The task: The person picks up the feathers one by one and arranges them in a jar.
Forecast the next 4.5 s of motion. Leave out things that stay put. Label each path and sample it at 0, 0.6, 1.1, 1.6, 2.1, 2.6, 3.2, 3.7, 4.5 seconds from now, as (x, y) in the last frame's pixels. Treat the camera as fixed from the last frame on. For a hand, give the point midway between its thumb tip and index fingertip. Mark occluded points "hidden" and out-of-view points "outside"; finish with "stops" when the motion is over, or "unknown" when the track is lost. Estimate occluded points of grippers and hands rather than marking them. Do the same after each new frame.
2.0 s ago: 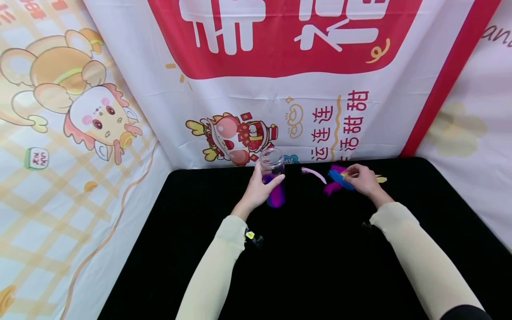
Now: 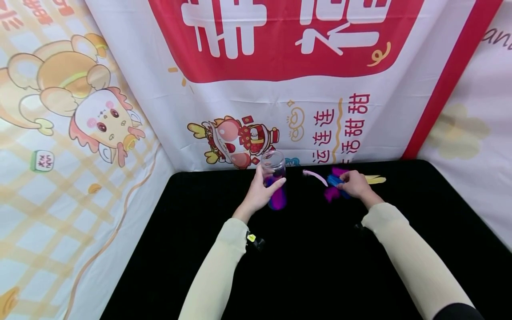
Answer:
blue feather: (337, 182) (336, 183) (339, 185) (339, 186) (334, 184) (329, 181) (327, 177) (323, 172) (319, 167)
right hand: (335, 185) (332, 181) (334, 181) (335, 181) (331, 180) (327, 177) (325, 172) (320, 168) (317, 162)

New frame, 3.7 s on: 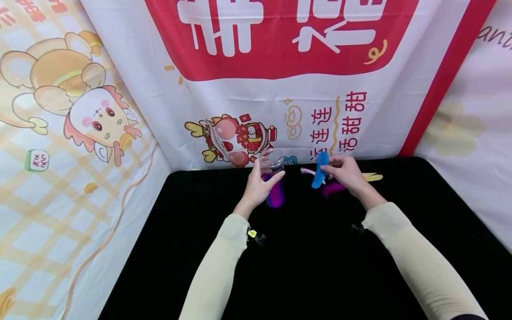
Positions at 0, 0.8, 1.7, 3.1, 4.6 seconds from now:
blue feather: (321, 171) (317, 165) (311, 160) (302, 151) (291, 143)
right hand: (318, 166) (314, 161) (308, 156) (298, 146) (287, 136)

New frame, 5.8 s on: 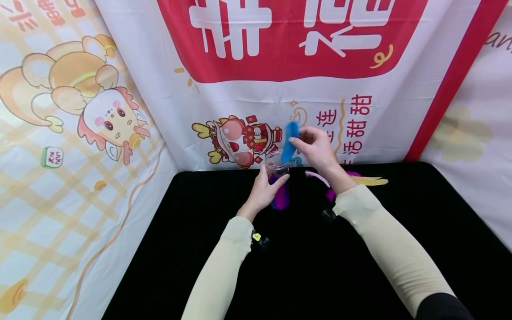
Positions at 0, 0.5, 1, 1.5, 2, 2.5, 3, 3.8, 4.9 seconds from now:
blue feather: (290, 143) (287, 140) (287, 141) (281, 144) (283, 145) (285, 190) stops
right hand: (287, 137) (285, 137) (284, 137) (280, 140) (280, 140) (279, 144) (285, 147) (302, 156) (323, 170)

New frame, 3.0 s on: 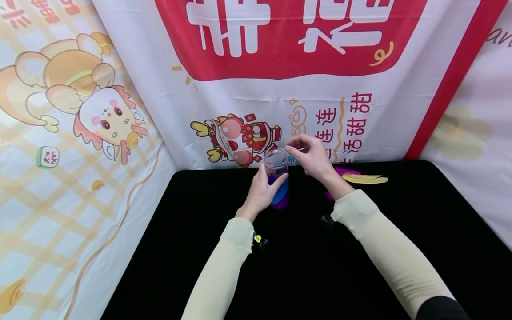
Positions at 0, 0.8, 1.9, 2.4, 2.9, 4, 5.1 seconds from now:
right hand: (284, 146) (301, 155) (323, 169) (331, 177) (334, 182) (333, 188) (330, 191)

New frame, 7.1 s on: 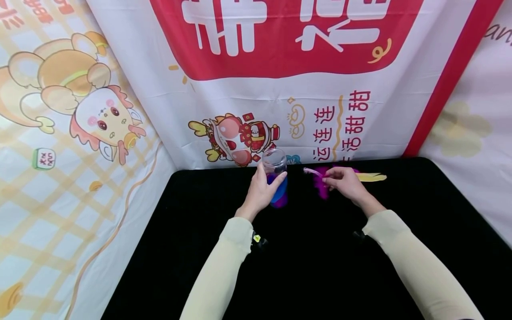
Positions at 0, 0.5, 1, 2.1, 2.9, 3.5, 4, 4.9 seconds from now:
fluffy magenta feather: (321, 183) (319, 180) (316, 177) (313, 170) (309, 165) (307, 160) (305, 156) (295, 142)
right hand: (319, 179) (317, 175) (315, 172) (312, 165) (308, 161) (305, 155) (304, 151) (296, 136)

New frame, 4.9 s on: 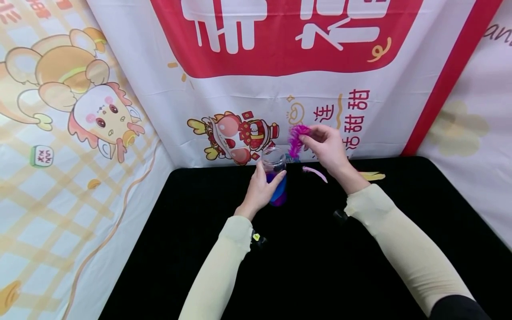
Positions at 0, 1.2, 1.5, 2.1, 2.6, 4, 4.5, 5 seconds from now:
fluffy magenta feather: (295, 140) (275, 138) (274, 141) (271, 172) stops
right hand: (296, 135) (280, 133) (278, 137) (277, 144) (286, 144) (313, 157) (312, 166) (311, 170)

